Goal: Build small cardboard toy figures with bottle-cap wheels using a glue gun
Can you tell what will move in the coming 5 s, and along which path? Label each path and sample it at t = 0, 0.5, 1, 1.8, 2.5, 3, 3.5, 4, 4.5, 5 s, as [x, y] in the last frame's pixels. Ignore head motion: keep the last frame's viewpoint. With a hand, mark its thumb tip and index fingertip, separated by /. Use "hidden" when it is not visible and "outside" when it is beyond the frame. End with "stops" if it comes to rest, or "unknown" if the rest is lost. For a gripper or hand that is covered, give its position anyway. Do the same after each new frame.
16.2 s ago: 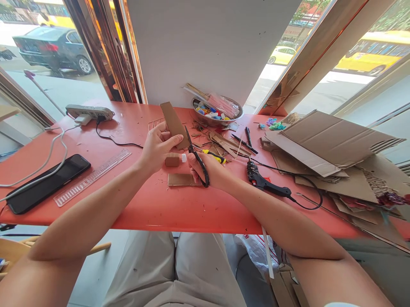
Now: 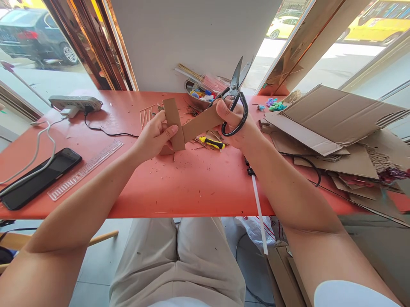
black-handled scissors: [234, 96] [229, 97] [224, 101] [213, 107] [195, 138] [192, 138] [190, 139] [190, 139] [191, 149] [191, 149]
plain cardboard strip: [174, 125] [174, 124] [177, 125] [183, 129] [172, 112] [181, 119] [180, 118] [177, 120] [171, 131] [170, 131]
creased cardboard strip: [202, 124] [202, 119] [199, 125] [197, 163] stops
left hand: [187, 128]/[176, 124] [183, 128]/[176, 123] [184, 125]/[176, 126] [190, 130]/[182, 130] [174, 117]/[165, 121] [184, 126]/[173, 129] [183, 125]/[170, 129] [178, 108]/[175, 119] [180, 110]/[184, 129] [180, 110]/[184, 127]
right hand: [210, 102]/[214, 109] [192, 118]/[206, 113] [190, 122]/[204, 118] [184, 125]/[198, 125] [169, 141]/[190, 154] [172, 143]/[193, 155] [163, 142]/[195, 156] [176, 147]/[195, 155] [186, 154]/[196, 158] [185, 151]/[194, 160]

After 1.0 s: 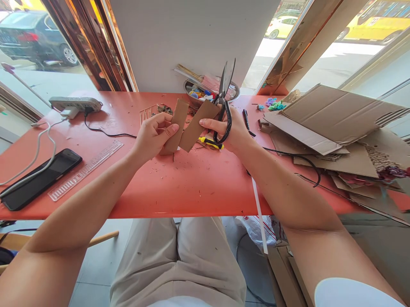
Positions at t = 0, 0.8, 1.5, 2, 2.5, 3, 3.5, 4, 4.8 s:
black-handled scissors: [223, 101] [212, 107] [194, 138] [192, 138] [189, 139] [190, 139] [190, 149] [190, 149] [195, 146]
plain cardboard strip: [176, 125] [182, 129] [171, 112] [180, 119] [179, 118] [176, 120] [170, 132] [169, 131] [168, 129]
creased cardboard strip: [199, 125] [196, 163] stops
left hand: [183, 125]/[175, 126] [189, 130]/[182, 130] [173, 117]/[164, 121] [184, 126]/[172, 130] [183, 125]/[170, 130] [177, 108]/[174, 119] [179, 110]/[184, 129] [180, 110]/[183, 127] [176, 107]/[179, 126]
right hand: [189, 122]/[204, 118] [183, 125]/[197, 125] [169, 141]/[190, 154] [171, 143]/[193, 155] [163, 142]/[195, 156] [175, 148]/[195, 155] [186, 154]/[196, 158] [184, 151]/[194, 160] [187, 150]/[199, 157]

